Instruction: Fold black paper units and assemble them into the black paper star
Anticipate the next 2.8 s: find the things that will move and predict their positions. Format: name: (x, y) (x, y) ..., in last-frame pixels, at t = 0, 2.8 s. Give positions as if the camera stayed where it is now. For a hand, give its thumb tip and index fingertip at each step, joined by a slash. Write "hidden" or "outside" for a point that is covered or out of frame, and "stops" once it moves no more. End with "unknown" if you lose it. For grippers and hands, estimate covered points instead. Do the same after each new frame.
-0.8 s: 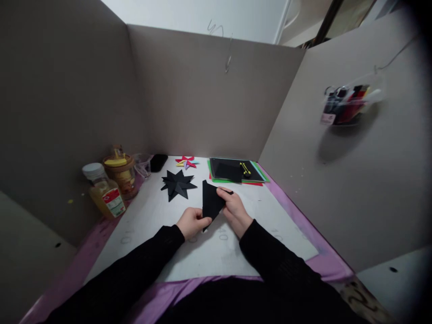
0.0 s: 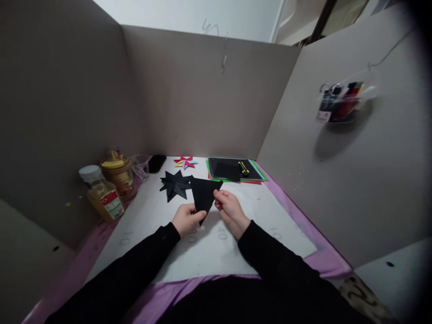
right hand: (214, 192)/(218, 200) (236, 217)/(238, 219)

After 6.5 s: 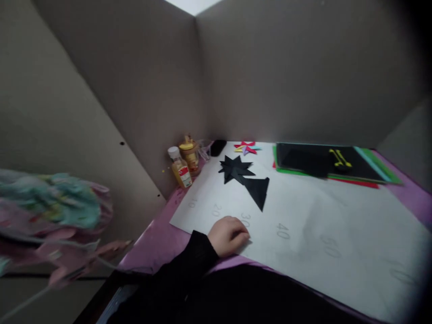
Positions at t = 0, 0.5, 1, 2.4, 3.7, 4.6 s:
folded black paper unit: (257, 190) (257, 190) (258, 187) (269, 176) (260, 179) (280, 174)
left hand: (250, 236)/(251, 237) (250, 210)/(253, 208) (249, 183)/(247, 186) (270, 189)/(262, 198) (272, 192)/(271, 191) (280, 204)/(269, 209)

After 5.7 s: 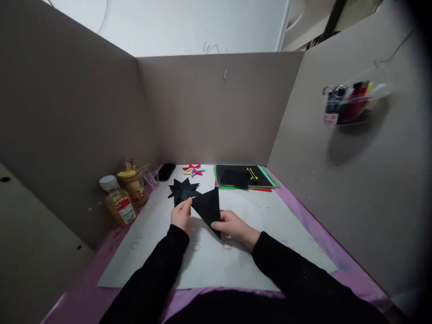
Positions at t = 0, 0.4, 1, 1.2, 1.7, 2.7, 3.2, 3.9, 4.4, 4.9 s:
folded black paper unit: (209, 207) (213, 202) (215, 213) (203, 204) (200, 206) (205, 195) (201, 211) (213, 216) (213, 211) (216, 221)
left hand: (191, 197)/(192, 205) (216, 213)/(216, 212) (221, 223)/(220, 221) (211, 209)/(211, 211) unknown
right hand: (214, 227)/(218, 229) (211, 223)/(213, 227) (233, 195)/(236, 201) (224, 206)/(226, 209) (213, 228)/(222, 230) (211, 222)/(218, 227) (223, 219)/(230, 225) (231, 205)/(230, 198) (224, 214)/(216, 206) (225, 219)/(217, 218)

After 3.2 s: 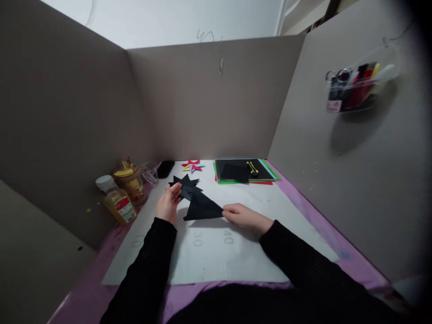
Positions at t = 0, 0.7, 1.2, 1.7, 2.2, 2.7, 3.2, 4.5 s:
folded black paper unit: (201, 207) (214, 211) (213, 206) (216, 216) (212, 215) (215, 221) (218, 201) (222, 197)
left hand: (169, 186)/(179, 184) (204, 207)/(205, 202) (203, 205)/(202, 197) (205, 209)/(202, 206) (211, 216)/(212, 215) (214, 219)/(212, 220) (209, 220)/(208, 202) (207, 211)/(201, 214)
right hand: (224, 214)/(230, 220) (231, 199)/(230, 192) (225, 208)/(216, 201) (226, 214)/(217, 214) (223, 221)/(214, 216) (221, 224)/(215, 221) (226, 208)/(223, 205) (225, 208)/(231, 209)

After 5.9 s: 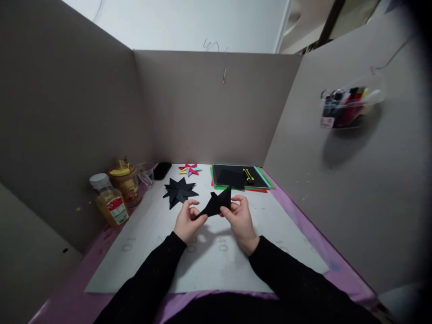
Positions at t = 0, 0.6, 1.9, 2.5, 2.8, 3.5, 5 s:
folded black paper unit: (217, 202) (212, 207) (221, 199) (219, 202) (220, 202) (218, 203) (209, 223)
left hand: (207, 216)/(200, 207) (213, 219)/(211, 225) (209, 218)/(207, 226) (209, 219)/(204, 203) (208, 216)/(208, 217) (211, 216)/(211, 225) (208, 212)/(205, 225)
right hand: (222, 208)/(233, 202) (215, 212)/(223, 202) (225, 203)/(230, 209) (223, 206)/(226, 211) (223, 207)/(225, 213) (211, 216)/(217, 222) (214, 219)/(221, 223)

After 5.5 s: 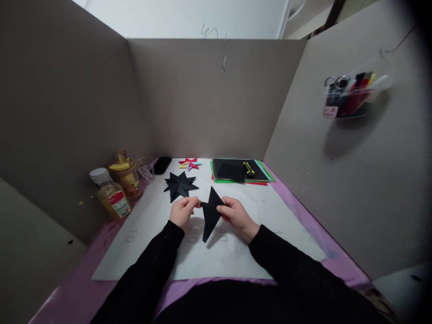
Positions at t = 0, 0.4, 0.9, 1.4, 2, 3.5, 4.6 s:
folded black paper unit: (211, 213) (210, 218) (207, 217) (208, 222) (211, 234) (207, 232) (197, 212)
left hand: (199, 197)/(200, 203) (212, 208)/(208, 214) (208, 207)/(205, 213) (213, 213)/(210, 217) (218, 224)/(212, 227) (216, 221)/(210, 225) (200, 200)/(194, 208)
right hand: (217, 208)/(224, 212) (212, 211)/(219, 214) (217, 205)/(220, 211) (213, 211)/(221, 212) (217, 207)/(213, 208) (214, 211)/(219, 213) (212, 210)/(214, 215)

